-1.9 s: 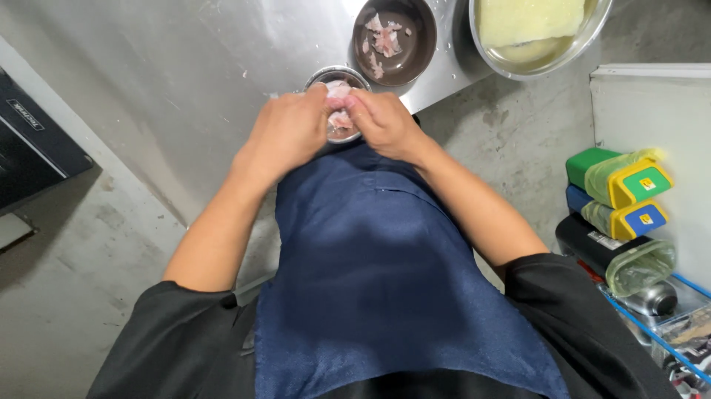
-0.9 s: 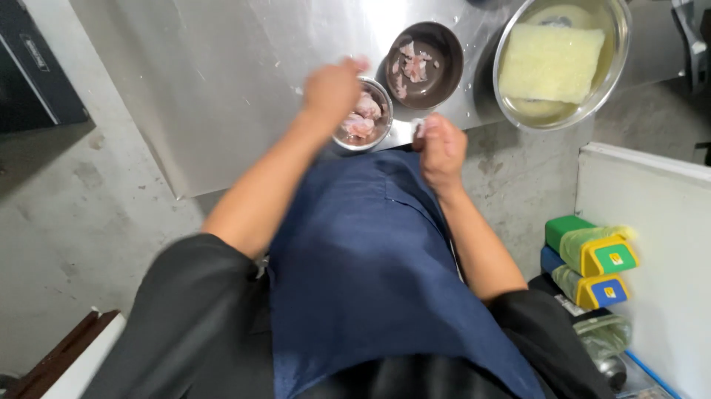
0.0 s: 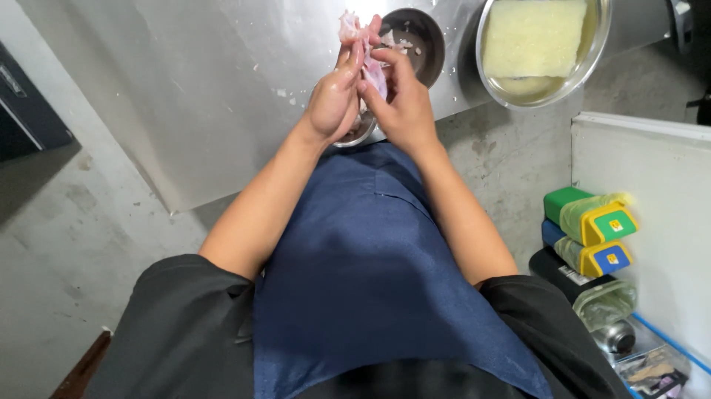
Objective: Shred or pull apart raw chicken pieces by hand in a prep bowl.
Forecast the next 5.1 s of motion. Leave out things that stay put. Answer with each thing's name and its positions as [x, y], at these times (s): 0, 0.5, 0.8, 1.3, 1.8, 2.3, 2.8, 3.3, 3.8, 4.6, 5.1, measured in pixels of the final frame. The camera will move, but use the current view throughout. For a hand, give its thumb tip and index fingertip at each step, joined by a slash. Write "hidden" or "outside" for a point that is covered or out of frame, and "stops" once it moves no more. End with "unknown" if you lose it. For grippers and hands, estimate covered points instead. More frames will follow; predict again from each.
raw chicken piece: [366, 58] [352, 73] [341, 77] [337, 77] [346, 99] [320, 104] [307, 106] [312, 100] [311, 100] [336, 94] [383, 90]
left hand: [357, 48]/[381, 48] [345, 54]/[358, 40] [342, 64]/[342, 52] [340, 67]/[351, 74] [342, 72]/[339, 72] [330, 86]/[333, 87] [302, 99]/[327, 93] [317, 92]/[331, 82] [317, 94]/[331, 80] [331, 75]/[338, 74] [373, 76]/[384, 89]
right hand: [362, 89]/[374, 54] [357, 97]/[362, 86] [358, 96]/[360, 91] [348, 102]/[349, 84] [343, 128]/[350, 105] [338, 110]/[343, 105] [325, 110]/[319, 92] [326, 121]/[321, 101] [325, 120]/[322, 103] [334, 127]/[328, 90] [388, 118]/[395, 84]

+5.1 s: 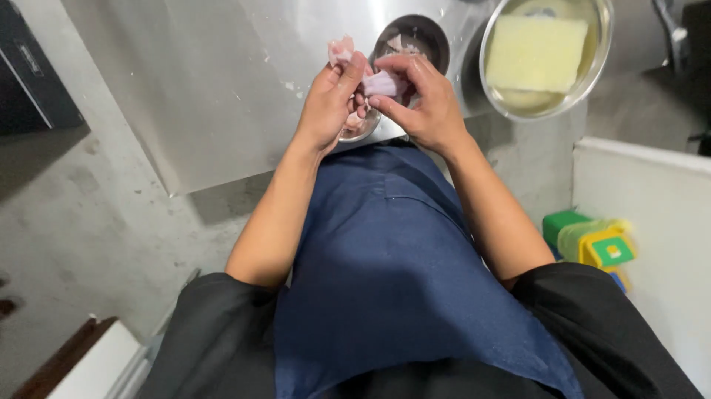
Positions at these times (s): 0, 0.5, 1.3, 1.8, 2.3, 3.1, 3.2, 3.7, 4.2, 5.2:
raw chicken piece: [368, 75] [378, 80] [379, 91] [380, 89] [364, 82] [376, 102] [377, 102] [385, 111] [385, 112] [399, 104]
left hand: [357, 60]/[369, 75] [377, 59]/[367, 74] [382, 85]/[377, 79] [383, 96]/[381, 93] [352, 65]/[362, 78] [379, 83]/[371, 105] [378, 84]/[373, 103] [381, 88]/[382, 108] [383, 85]/[382, 109] [394, 83]/[380, 80]
right hand: [373, 103]/[379, 68] [401, 93]/[405, 76] [396, 112]/[388, 100] [385, 111]/[386, 102] [374, 112]/[386, 81] [387, 119]/[378, 110] [388, 123]/[376, 111] [392, 126]/[382, 115] [393, 123]/[385, 117] [410, 104]/[404, 91]

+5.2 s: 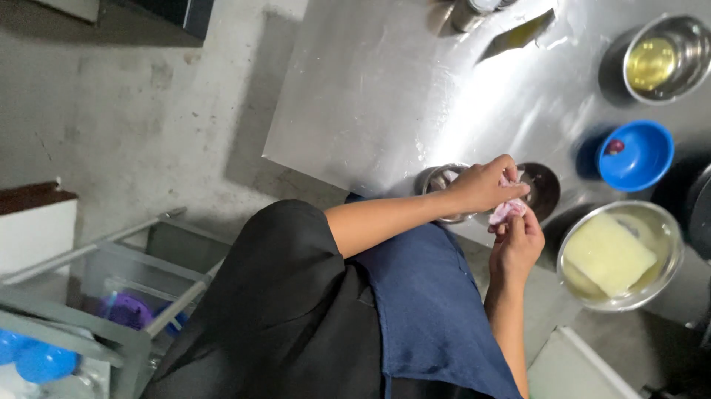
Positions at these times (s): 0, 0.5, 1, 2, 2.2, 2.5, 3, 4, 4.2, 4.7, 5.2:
raw chicken piece: [509, 207] [507, 201] [529, 214] [525, 214] [526, 213] [515, 202] [530, 215] [538, 203] [526, 199] [497, 200] [520, 189]
left hand: [527, 192]/[512, 181] [482, 203]/[490, 190] [508, 212]/[499, 214] [504, 224]/[492, 223] [507, 211]/[500, 224] [519, 205]/[510, 216] [506, 214]/[514, 206] [524, 205]/[513, 210] [512, 201]/[508, 207] [496, 200]/[482, 195] [520, 189]/[527, 184]
right hand: [512, 212]/[514, 201] [528, 206]/[526, 201] [531, 212]/[537, 202] [518, 221]/[509, 235] [526, 219]/[516, 236] [543, 217]/[535, 224] [521, 210]/[532, 206] [537, 211]/[529, 202] [528, 217]/[542, 196] [504, 208]/[508, 190] [518, 206]/[514, 205]

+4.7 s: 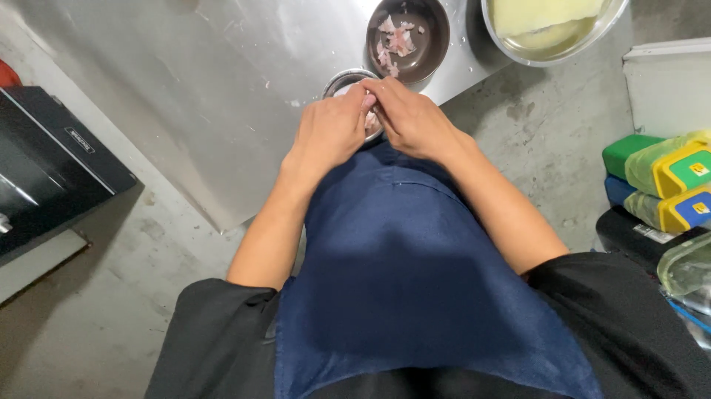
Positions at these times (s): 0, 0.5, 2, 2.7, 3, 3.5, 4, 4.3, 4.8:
raw chicken piece: [368, 100] [361, 78] [339, 99] [391, 87] [386, 82] [444, 64] [439, 63] [437, 66] [451, 57]
small chicken bone scrap: hidden hidden hidden hidden hidden [359, 74] [352, 74] [361, 77] [421, 33]
left hand: [367, 100]/[360, 104] [357, 81]/[362, 66] [345, 81]/[330, 102] [392, 62]/[390, 91] [383, 88]/[376, 97] [349, 67]/[354, 98] [357, 85]/[365, 59] [364, 85]/[374, 76] [396, 68]/[388, 35]
right hand: [374, 104]/[362, 85] [376, 93]/[378, 92] [350, 125]/[364, 118] [388, 97]/[394, 108] [390, 69]/[386, 95] [442, 51]/[431, 49] [448, 52]/[433, 37] [442, 57]/[428, 46] [456, 61]/[465, 48]

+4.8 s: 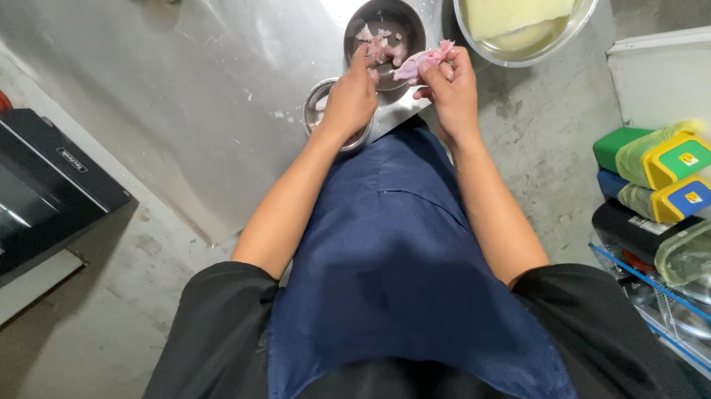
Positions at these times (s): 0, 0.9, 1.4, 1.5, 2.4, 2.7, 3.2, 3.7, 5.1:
raw chicken piece: [422, 64] [358, 105] [343, 89] [344, 89] [343, 91] [347, 97] [349, 96] [356, 106] [348, 85]
left hand: [372, 78]/[362, 46] [352, 118]/[352, 103] [344, 98]/[348, 86] [343, 98]/[347, 88] [334, 96]/[341, 91] [335, 106]/[333, 101] [329, 87]/[341, 108] [342, 103]/[349, 120] [344, 84]/[338, 86]
right hand: [426, 67]/[435, 54] [364, 113]/[348, 92] [349, 97]/[355, 94] [350, 98]/[358, 93] [346, 113]/[334, 84] [345, 110]/[346, 107] [356, 115]/[356, 112] [354, 121]/[359, 131] [357, 88]/[369, 94]

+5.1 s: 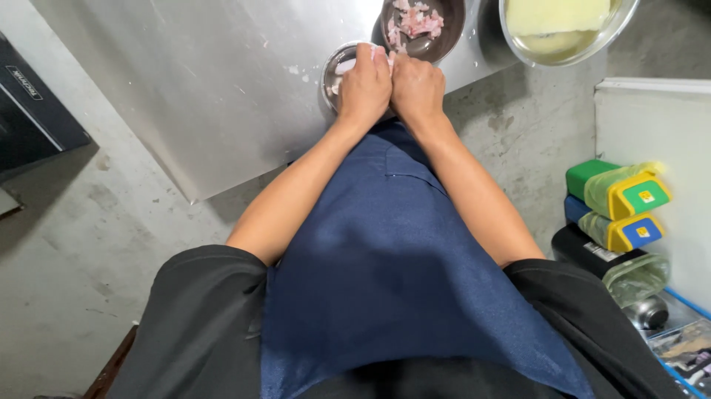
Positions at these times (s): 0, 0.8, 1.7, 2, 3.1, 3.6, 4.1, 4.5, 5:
raw chicken piece: [383, 58] [366, 50] [372, 67] [371, 63] [366, 73] [372, 65] [332, 50] [360, 83] [361, 83]
left hand: [382, 55]/[373, 56] [369, 48]/[360, 47] [354, 25]/[367, 50] [361, 17]/[364, 47] [372, 70]/[369, 79] [373, 64]/[375, 67] [351, 63]/[342, 54] [356, 99]/[350, 99] [358, 83]/[349, 80]
right hand: [392, 63]/[401, 72] [369, 81]/[362, 62] [382, 77]/[382, 86] [402, 93]/[380, 34] [369, 73]/[377, 100] [380, 69]/[384, 86] [415, 46]/[408, 61] [363, 95]/[358, 66] [367, 106]/[358, 76]

